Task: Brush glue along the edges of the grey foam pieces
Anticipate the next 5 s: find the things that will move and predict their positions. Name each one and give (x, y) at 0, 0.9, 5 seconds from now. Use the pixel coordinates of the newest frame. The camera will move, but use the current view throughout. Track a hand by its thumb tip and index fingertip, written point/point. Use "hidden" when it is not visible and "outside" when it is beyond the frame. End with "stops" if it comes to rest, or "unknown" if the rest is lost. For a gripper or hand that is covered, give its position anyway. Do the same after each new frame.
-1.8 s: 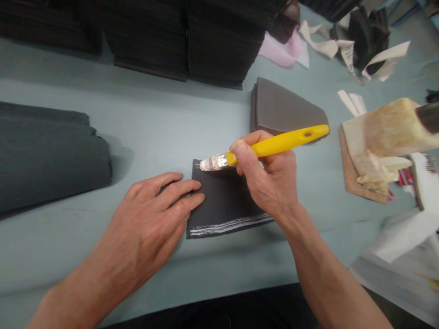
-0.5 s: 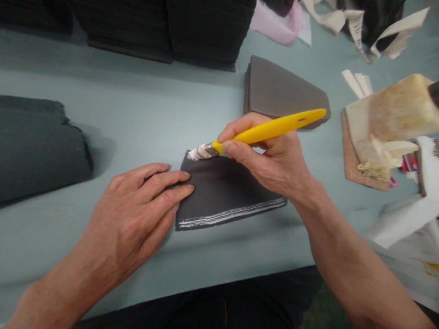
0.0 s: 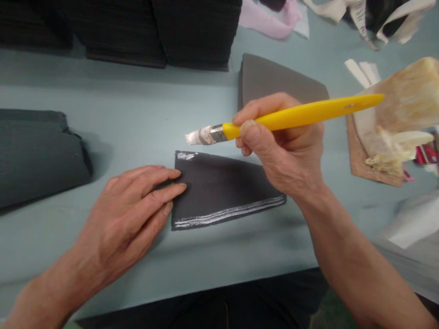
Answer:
yellow-handled glue brush: (278, 121) (253, 135) outside
left hand: (160, 204)/(186, 189) (168, 186)/(182, 173) (145, 178)/(158, 161)
right hand: (239, 123)/(234, 129) (216, 148)/(215, 150) (438, 157)/(395, 157)

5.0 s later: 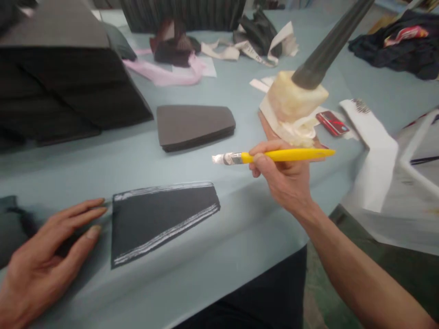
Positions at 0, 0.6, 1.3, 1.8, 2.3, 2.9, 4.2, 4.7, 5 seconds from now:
yellow-handled glue brush: (273, 156) (267, 116) (270, 123) (285, 125) (290, 144) (290, 223) (218, 190) (220, 192) (222, 188)
grey tapered foam piece: (195, 122) (195, 122) (201, 117) (193, 113) (146, 138) (119, 220) (161, 201) (165, 204) (171, 204)
left hand: (88, 229)/(99, 211) (179, 149)/(174, 131) (186, 136)/(176, 129) (164, 119)/(166, 119) (95, 158)/(81, 160) outside (111, 207)/(89, 232) (117, 210)/(98, 232) (123, 212)/(104, 232)
right hand: (254, 153)/(250, 157) (270, 103)/(254, 114) (267, 111)/(253, 122) (283, 119)/(269, 124) (257, 151)/(263, 148) (214, 208)/(253, 211) (195, 198)/(208, 194) (203, 199)/(212, 201) (206, 198)/(217, 196)

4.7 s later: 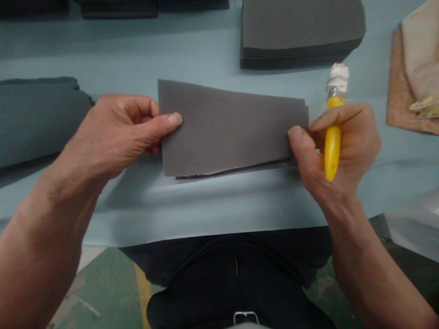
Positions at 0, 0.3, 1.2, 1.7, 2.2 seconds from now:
yellow-handled glue brush: (334, 122) (332, 121) (325, 122) stops
left hand: (183, 118)/(162, 137) (188, 123)/(165, 140) (189, 126)/(164, 142) (189, 128)/(165, 144) (186, 134)/(166, 147)

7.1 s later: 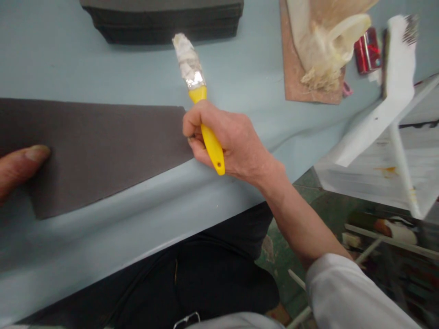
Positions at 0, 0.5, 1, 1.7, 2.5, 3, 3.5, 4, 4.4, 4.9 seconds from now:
yellow-handled glue brush: (200, 104) (198, 105) (207, 117) (191, 139) (188, 139) (190, 138) (194, 137) (101, 132) (155, 136) (184, 143)
grey tapered foam piece: (106, 151) (104, 151) (120, 151) (122, 150) (122, 152) (127, 150) stops
right hand: (199, 144)/(191, 144) (199, 143)/(189, 148) (198, 144)/(190, 144) (187, 154)/(181, 163) (185, 152)/(181, 158) (185, 151)/(182, 161) (184, 151)/(182, 162) (76, 157)/(69, 148) (138, 158)/(132, 149) (169, 161)/(162, 155)

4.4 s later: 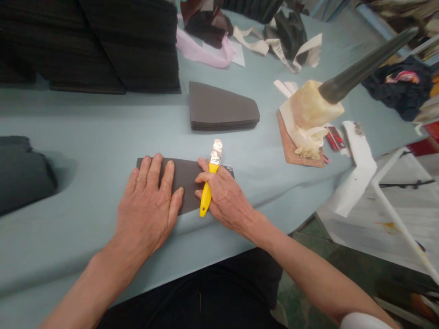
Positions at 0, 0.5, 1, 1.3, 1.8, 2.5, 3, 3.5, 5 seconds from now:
yellow-handled glue brush: (211, 177) (228, 183) (220, 173) (193, 159) (216, 163) (217, 174) (220, 176) (220, 180) (248, 149)
left hand: (180, 189)/(170, 164) (181, 189)/(169, 164) (180, 189)/(169, 163) (177, 190)/(170, 164) (179, 189)/(170, 164) (190, 188)/(183, 163) (192, 192)/(174, 161) (188, 197)/(161, 166) (140, 199)/(135, 182)
right hand: (199, 190)/(195, 184) (216, 194)/(213, 189) (203, 184)/(202, 178) (177, 170)/(174, 160) (200, 175)/(199, 167) (205, 185)/(204, 183) (207, 186)/(207, 187) (207, 189)/(210, 190) (231, 160)/(234, 155)

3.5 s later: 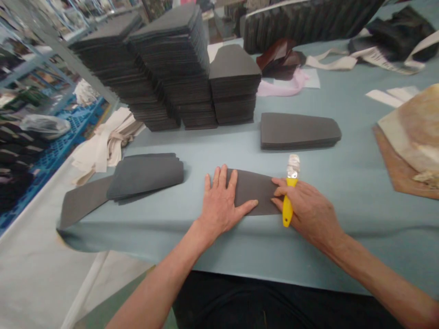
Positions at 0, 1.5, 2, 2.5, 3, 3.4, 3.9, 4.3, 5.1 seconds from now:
yellow-handled glue brush: (290, 190) (326, 164) (348, 174) (326, 177) (301, 183) (301, 188) (308, 191) (328, 191) (265, 201)
dark tapered fabric piece: (145, 173) (145, 173) (145, 173) (142, 174) (145, 175) (145, 175) (142, 176) (126, 171) (208, 202)
left hand: (255, 201)/(236, 172) (223, 192)/(221, 180) (169, 180)/(157, 172) (162, 181)/(162, 176) (172, 189)/(166, 175) (163, 188)/(167, 179) (152, 180)/(155, 176) (129, 167)/(127, 165) (211, 206)/(210, 207)
right hand: (275, 196)/(278, 198) (303, 173)/(307, 169) (312, 179)/(322, 174) (292, 184)/(304, 178) (274, 191)/(283, 187) (275, 194)/(282, 192) (282, 197)/(288, 195) (294, 194)/(302, 195) (240, 197)/(252, 202)

